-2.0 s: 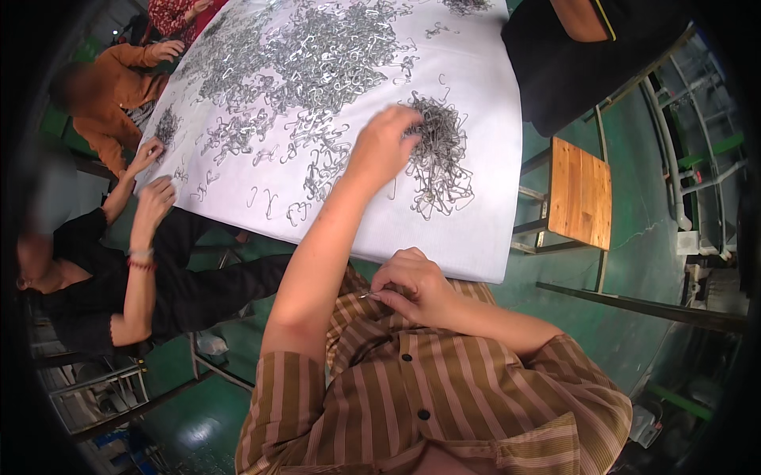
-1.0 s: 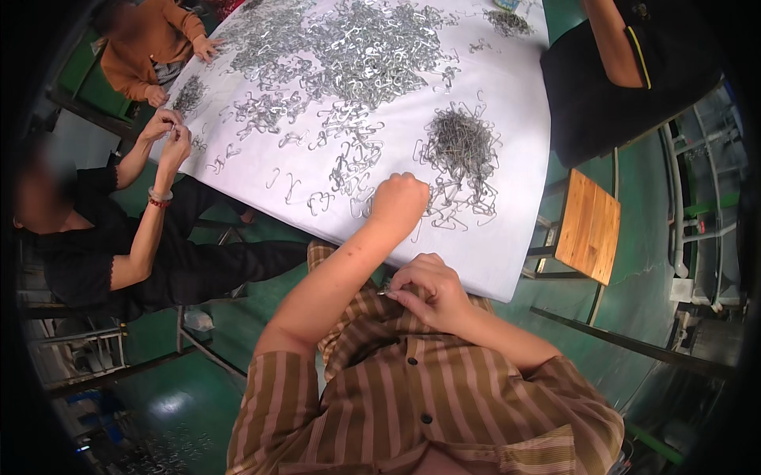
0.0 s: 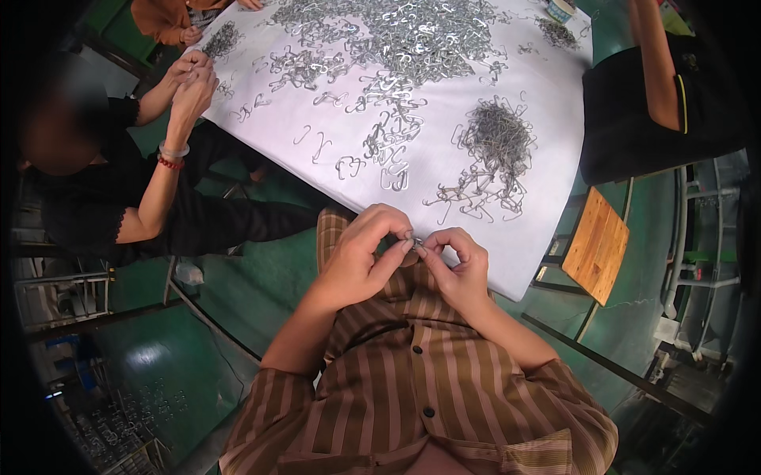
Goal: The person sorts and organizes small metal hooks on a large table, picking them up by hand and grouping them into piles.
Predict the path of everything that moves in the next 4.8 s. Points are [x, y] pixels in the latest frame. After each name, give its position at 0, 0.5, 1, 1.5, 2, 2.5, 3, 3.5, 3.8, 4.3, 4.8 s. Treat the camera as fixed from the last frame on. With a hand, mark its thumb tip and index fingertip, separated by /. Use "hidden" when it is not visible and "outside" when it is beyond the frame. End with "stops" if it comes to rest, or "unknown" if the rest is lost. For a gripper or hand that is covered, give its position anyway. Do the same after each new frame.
chain of linked metal hooks: [417, 242] [403, 246] [385, 242] [406, 232] [421, 242] [426, 248] [425, 242] [422, 240] [420, 244] [406, 241] [401, 241]
flat silver hook: [403, 180] [403, 180] [403, 177] [409, 208] [422, 238] hidden hidden hidden hidden hidden hidden
thin wire hook: hidden hidden hidden hidden hidden [441, 193] [416, 175] [418, 230] [417, 232] [407, 229] hidden
left hand: [402, 239]/[404, 235] [392, 243]/[393, 237] [375, 237]/[376, 231] [404, 237]/[398, 231] [409, 251]/[411, 243] [431, 204]/[432, 202] [415, 179]/[418, 179] [414, 227]/[415, 221] [413, 230]/[417, 224] [396, 232]/[401, 228] [394, 232]/[398, 228]
right hand: [422, 250]/[429, 249] [417, 213]/[423, 199] [411, 184]/[414, 185] [422, 215]/[418, 206] [433, 244]/[430, 236] [438, 251]/[433, 244] [438, 246]/[433, 239] [436, 243]/[431, 236] [432, 245]/[427, 238] [420, 207]/[426, 201] [419, 190]/[421, 188]

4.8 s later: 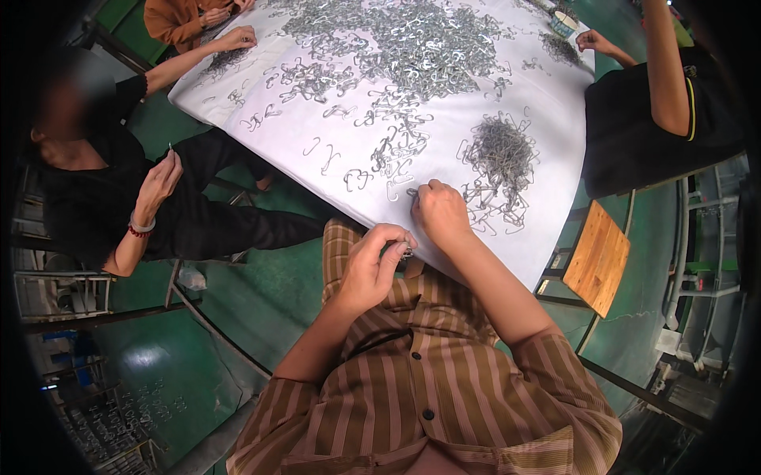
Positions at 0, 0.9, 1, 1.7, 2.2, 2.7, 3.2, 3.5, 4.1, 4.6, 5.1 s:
chain of linked metal hooks: [407, 252] [426, 254] [429, 258] [433, 262] [429, 252] [403, 252] [229, 284] [113, 330] [105, 451] [120, 467] hidden
flat silver hook: [413, 194] [427, 251] hidden hidden hidden hidden hidden hidden hidden hidden hidden
thin wire hook: hidden hidden hidden [438, 203] [427, 229] [408, 225] [148, 193] hidden hidden hidden hidden
left hand: [400, 243]/[404, 240] [414, 253]/[416, 247] [414, 232]/[415, 225] [433, 207]/[428, 205] [421, 242]/[419, 239] [398, 231]/[396, 227] [164, 217]/[152, 194] unknown
right hand: [424, 203]/[426, 201] [438, 260]/[435, 250] [438, 263]/[434, 253] [441, 268]/[437, 257] [440, 251]/[439, 244] [431, 243]/[430, 217] [401, 237]/[401, 197] [418, 227]/[410, 186] [422, 219]/[416, 180] [424, 213]/[421, 176] unknown

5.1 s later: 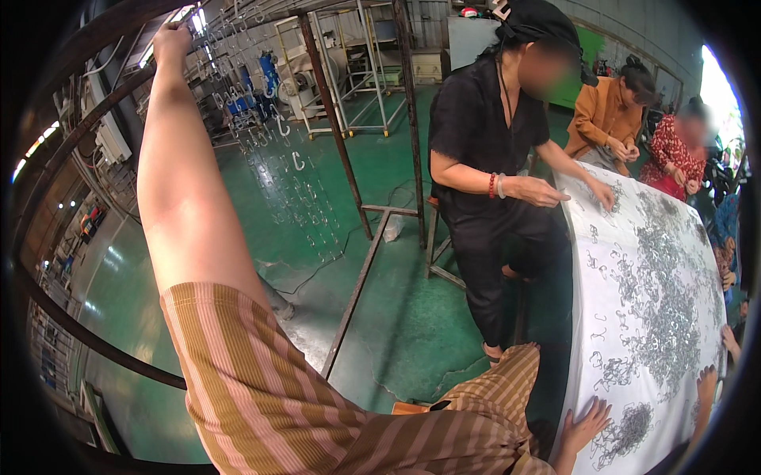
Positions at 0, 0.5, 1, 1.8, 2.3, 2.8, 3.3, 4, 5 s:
thin wire hook: hidden hidden hidden hidden [596, 426] [600, 402] [592, 370] [604, 382] [595, 330]
flat silver hook: hidden hidden hidden hidden hidden hidden [595, 388] [604, 390] [589, 342]
left hand: [184, 25]/[180, 28] [201, 29]/[191, 31] [174, 46]/[164, 47] [591, 406]/[593, 405] [591, 421]/[591, 421] [598, 401]/[596, 399] [593, 370]/[591, 372] [598, 384]/[599, 382] [588, 333]/[591, 331]

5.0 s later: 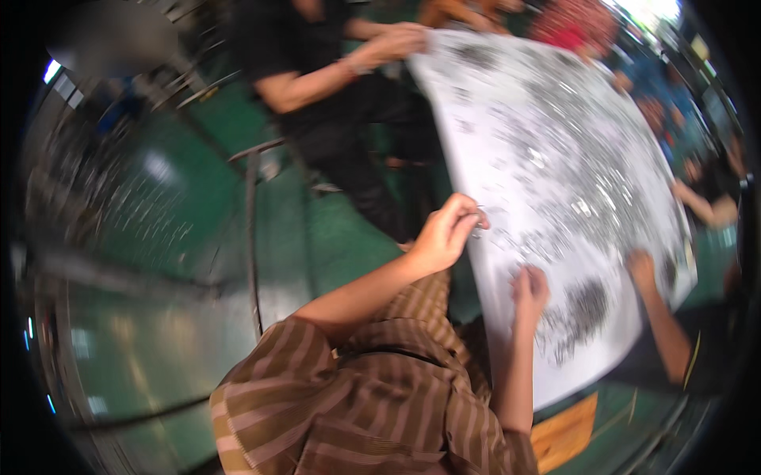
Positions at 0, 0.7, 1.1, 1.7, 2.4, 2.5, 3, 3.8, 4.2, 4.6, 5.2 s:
thin wire hook: [480, 211] [168, 252] [155, 241] [170, 239] hidden hidden hidden hidden hidden hidden hidden
left hand: [472, 217]/[475, 214] [161, 254]/[160, 255] [150, 243]/[149, 243] [162, 238]/[161, 237] [409, 239]/[410, 232] [431, 246]/[433, 238] [558, 308]/[564, 307] [559, 287]/[557, 286] [550, 259]/[552, 256] [551, 227]/[552, 221] [532, 194]/[529, 190]
right hand: [522, 270]/[523, 268] [526, 278]/[529, 275] [530, 280]/[534, 274] [529, 282]/[533, 277] [516, 310]/[538, 299] [519, 312]/[544, 301] [571, 316]/[589, 319] stops

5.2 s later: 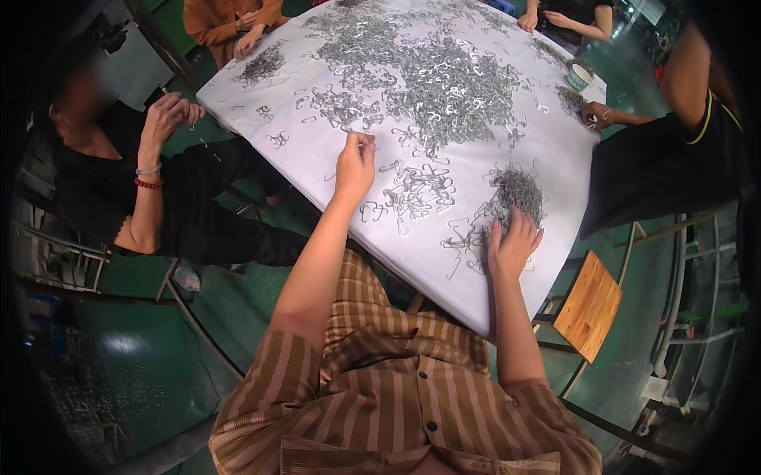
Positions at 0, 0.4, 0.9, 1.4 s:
left hand: [372, 146]/[367, 145] [376, 168]/[378, 152] [391, 168]/[389, 166] [412, 192]/[412, 184]
right hand: [495, 222]/[513, 206] [495, 224]/[512, 208] [493, 223]/[508, 209] [437, 206]/[442, 193]

